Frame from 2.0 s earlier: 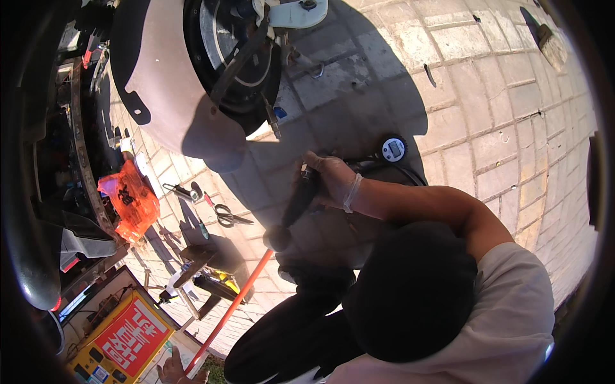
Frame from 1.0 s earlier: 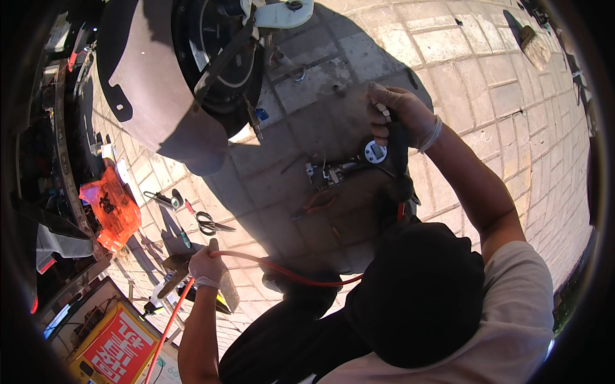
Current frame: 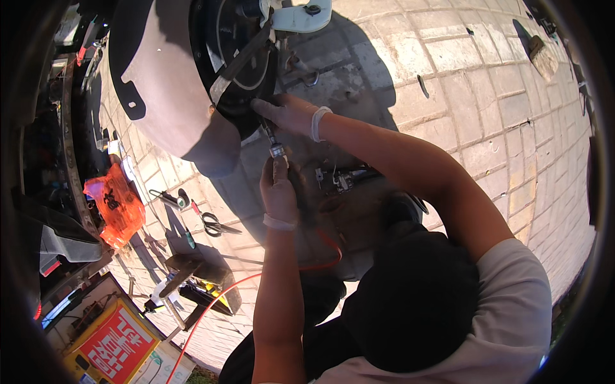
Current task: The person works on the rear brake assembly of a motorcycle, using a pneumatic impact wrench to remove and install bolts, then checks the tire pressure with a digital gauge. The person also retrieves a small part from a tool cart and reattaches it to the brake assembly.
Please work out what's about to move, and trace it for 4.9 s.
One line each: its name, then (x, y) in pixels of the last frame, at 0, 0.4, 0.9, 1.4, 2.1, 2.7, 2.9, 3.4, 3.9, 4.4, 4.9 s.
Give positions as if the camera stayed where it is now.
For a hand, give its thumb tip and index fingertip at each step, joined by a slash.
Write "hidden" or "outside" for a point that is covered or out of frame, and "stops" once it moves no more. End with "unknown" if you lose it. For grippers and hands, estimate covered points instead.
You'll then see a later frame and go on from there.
metal inflation adapter with blue lever: (268, 132) (265, 132) (262, 131) (262, 124) (262, 141) (256, 148) (264, 137) (264, 137) (263, 132) stops
left hand: (278, 157)/(290, 154) (274, 147)/(285, 150) (270, 144)/(281, 150) (269, 148)/(281, 144) (203, 119)/(201, 118) (211, 107)/(203, 109) (211, 108)/(202, 109) (212, 108)/(200, 110) (219, 148)/(197, 144) (216, 159)/(204, 140) (234, 136)/(219, 128)
right hand: (255, 105)/(267, 116) (250, 106)/(258, 117) (253, 107)/(256, 118) (265, 124)/(278, 121) (259, 114)/(273, 136) (261, 118)/(271, 146) (276, 88)/(264, 113) (257, 91)/(250, 106) (269, 114)/(266, 121) (269, 124)/(269, 134) (270, 124)/(270, 133)

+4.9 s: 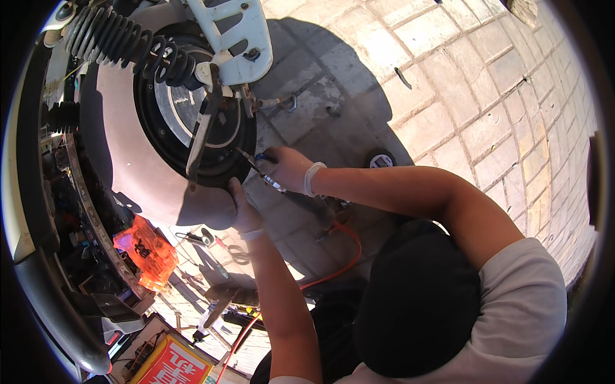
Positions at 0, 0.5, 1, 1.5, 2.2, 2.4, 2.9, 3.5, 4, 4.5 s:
red air hose with black coupler: (305, 203) (305, 203) (291, 205) (294, 213) (295, 241) (250, 244) (232, 228) stops
small black-handled valve core tool: hidden hidden hidden hidden (303, 192) (303, 192) hidden hidden (297, 214) (295, 211)
left hand: (231, 181)/(216, 177) (237, 181)/(224, 176) (260, 182)/(272, 175) (253, 176)/(270, 175) (264, 206)/(275, 206) (236, 228)/(234, 230) (279, 208)/(281, 200) (265, 218)/(269, 213) (256, 217)/(261, 208) (258, 219)/(262, 206)
right hand: (260, 162)/(264, 169) (260, 162)/(263, 167) (265, 166)/(271, 159) (270, 163)/(268, 153) (332, 159)/(326, 153) (320, 161)/(321, 158) (287, 200)/(298, 205) (307, 192)/(308, 189) (291, 220)/(296, 213) (291, 218)/(290, 214)

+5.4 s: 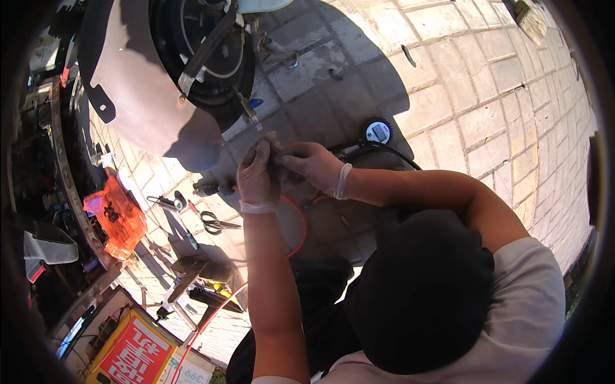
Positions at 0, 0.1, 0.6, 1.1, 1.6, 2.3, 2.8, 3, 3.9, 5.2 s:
small black-handled valve core tool: (281, 154) (281, 153) (280, 151) (279, 152) (281, 155) (275, 155) (272, 150) (271, 147) (266, 125) (281, 110)
left hand: (259, 146)/(268, 138) (262, 143)/(271, 136) (262, 140)/(271, 132) (256, 144)/(267, 134) (249, 145)/(266, 137) (254, 155)/(268, 138) (258, 152)/(272, 133) (256, 149)/(271, 131) (237, 105)/(258, 104) (253, 95)/(263, 96)
right hand: (279, 159)/(277, 166) (279, 154)/(276, 161) (279, 154)/(275, 160) (277, 156)/(274, 164) (281, 160)/(280, 159) (279, 159)/(276, 163) (275, 152)/(270, 157) (275, 149)/(269, 154) (267, 122)/(258, 127) (288, 54)/(280, 59)

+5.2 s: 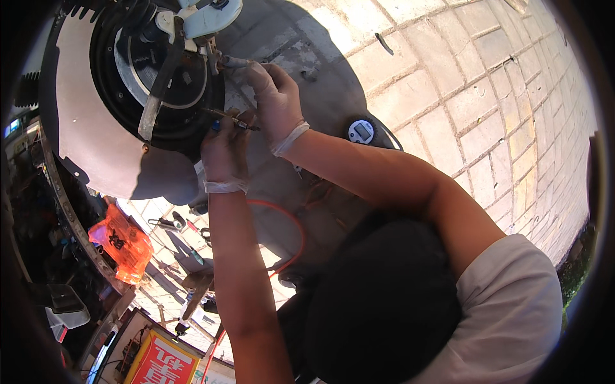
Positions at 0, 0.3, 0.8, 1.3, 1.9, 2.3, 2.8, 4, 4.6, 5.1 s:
small black-handled valve core tool: (253, 128) (234, 111) hidden hidden hidden hidden hidden (300, 214) (272, 220) (288, 230)
bent metal valve stem: hidden hidden hidden hidden hidden (393, 286) (397, 294) hidden (231, 225) hidden
left hand: (225, 114)/(236, 112) (227, 110)/(237, 108) (218, 126)/(233, 112) (250, 144)/(271, 132) (307, 201)/(311, 199) (286, 187)/(293, 185) (318, 164)/(323, 163) (255, 221)/(260, 202) (229, 224)/(225, 213) (262, 233)/(265, 218)
right hand: (250, 69)/(245, 73) (240, 89)/(229, 98) (316, 123)/(313, 122) (473, 161)/(467, 151) (429, 281)/(434, 278) (382, 295)/(389, 297) (392, 293)/(395, 293) (308, 221)/(295, 210) (261, 234)/(257, 221) (291, 235)/(304, 246)

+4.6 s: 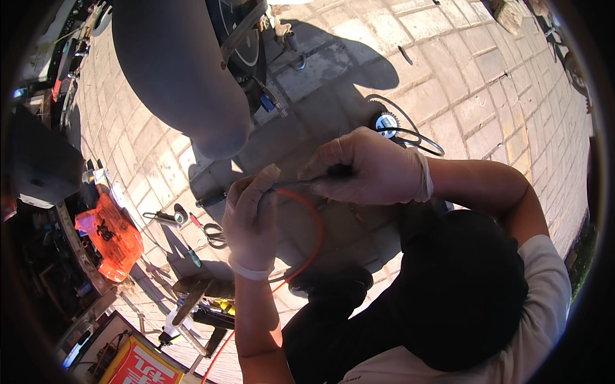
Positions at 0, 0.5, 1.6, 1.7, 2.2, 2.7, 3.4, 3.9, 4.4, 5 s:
small black-handled valve core tool: (332, 173) (333, 199) (313, 180) (318, 181) (317, 178) (312, 176) (313, 177) (313, 179) (313, 177) (309, 175)
bent metal valve stem: (264, 197) hidden hidden hidden (289, 190) (286, 189) (285, 189) (285, 189) (284, 189) (274, 187)
left hand: (269, 190)/(269, 174) (301, 204)/(310, 184) (297, 187)/(299, 174) (298, 188)/(302, 173) (295, 190)/(297, 178) (294, 187)/(295, 179) unknown
right hand: (318, 187)/(312, 177) (337, 202)/(346, 219) (317, 189)/(317, 191) (320, 184)/(316, 190) (324, 188)/(325, 181) (321, 182)/(316, 176) (324, 189)/(321, 177) (325, 191)/(323, 175) (326, 189)/(323, 176) (321, 189)/(320, 177)

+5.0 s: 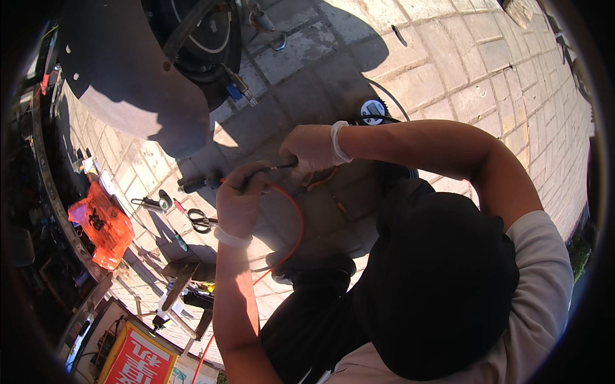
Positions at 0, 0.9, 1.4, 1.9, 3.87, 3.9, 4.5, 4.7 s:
small black-handled valve core tool: (286, 164) (286, 177) hidden hidden (453, 131) (448, 130) hidden hidden
bent metal valve stem: (250, 177) (272, 178) (298, 196) (475, 183) hidden hidden hidden hidden
left hand: (261, 175)/(264, 166) (263, 184)/(274, 166) (246, 195)/(250, 194) (197, 227)/(198, 237) (383, 161)/(394, 142) (366, 154)/(378, 134) (220, 242)/(214, 224) (218, 270)/(194, 250)
right hand: (298, 180)/(298, 166) (294, 199)/(302, 196) (314, 227)/(328, 225) (483, 169)/(472, 166) (435, 146)/(415, 155) (419, 137)/(396, 151) (203, 263)/(229, 254) (193, 318)/(227, 287)

